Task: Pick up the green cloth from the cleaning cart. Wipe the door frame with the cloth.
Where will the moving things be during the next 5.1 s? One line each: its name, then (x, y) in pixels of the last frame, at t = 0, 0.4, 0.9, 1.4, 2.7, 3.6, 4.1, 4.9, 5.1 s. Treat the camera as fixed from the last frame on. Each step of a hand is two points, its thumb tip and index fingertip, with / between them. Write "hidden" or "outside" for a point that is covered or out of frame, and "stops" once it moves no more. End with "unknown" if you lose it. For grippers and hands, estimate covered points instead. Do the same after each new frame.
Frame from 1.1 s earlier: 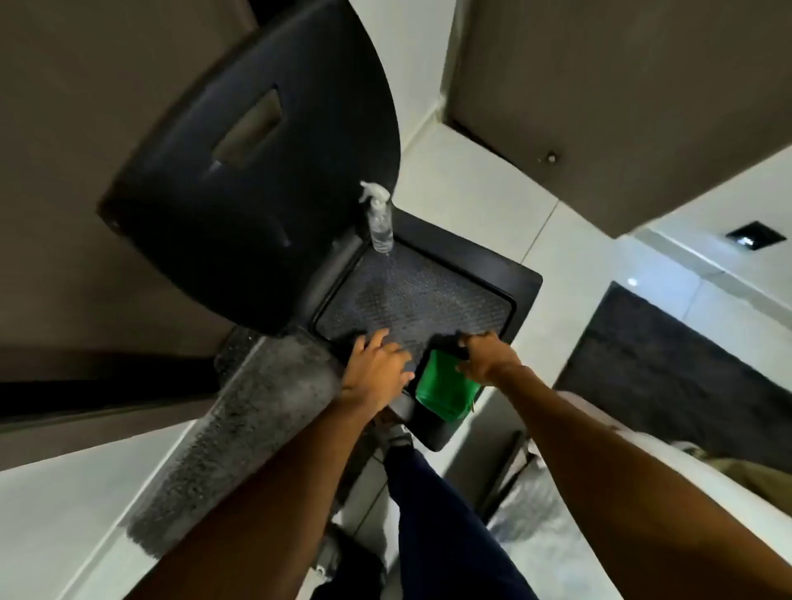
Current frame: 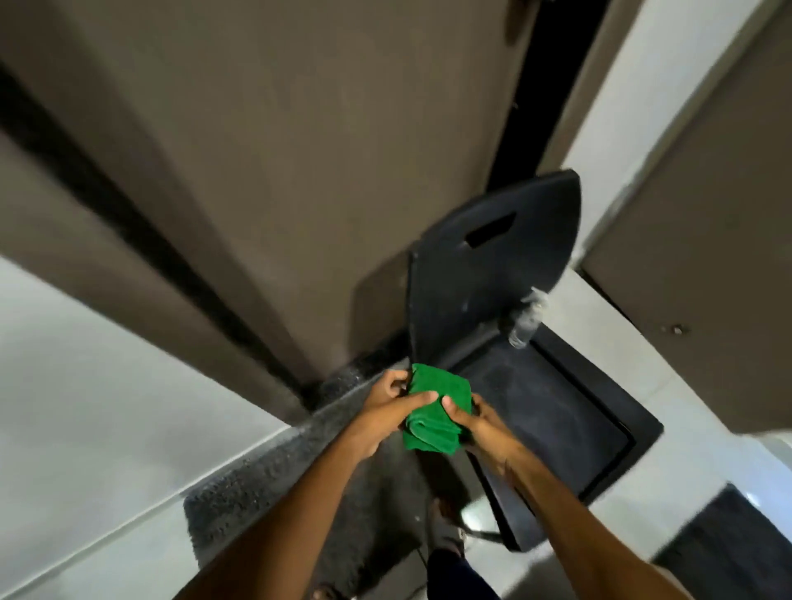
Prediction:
green folded cloth: (437, 408) (168, 251) hidden hidden hidden hidden hidden hidden hidden
left hand: (434, 398)/(419, 381) (142, 278)/(28, 185) unknown
right hand: (440, 405)/(443, 401) (175, 236)/(194, 144) unknown

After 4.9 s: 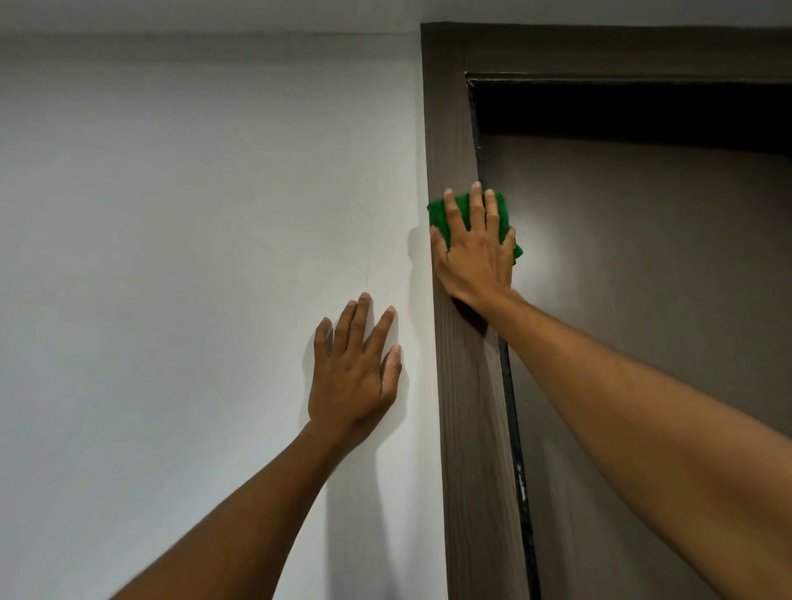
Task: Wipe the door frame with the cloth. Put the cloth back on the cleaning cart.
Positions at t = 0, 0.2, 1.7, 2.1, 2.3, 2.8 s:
green folded cloth: (474, 230) (472, 202) outside outside outside hidden
left hand: (396, 350)/(387, 307) (394, 349)/(386, 307) outside/(392, 581) outside outside unknown
right hand: (438, 228)/(454, 190) (432, 197)/(453, 163) outside outside outside unknown

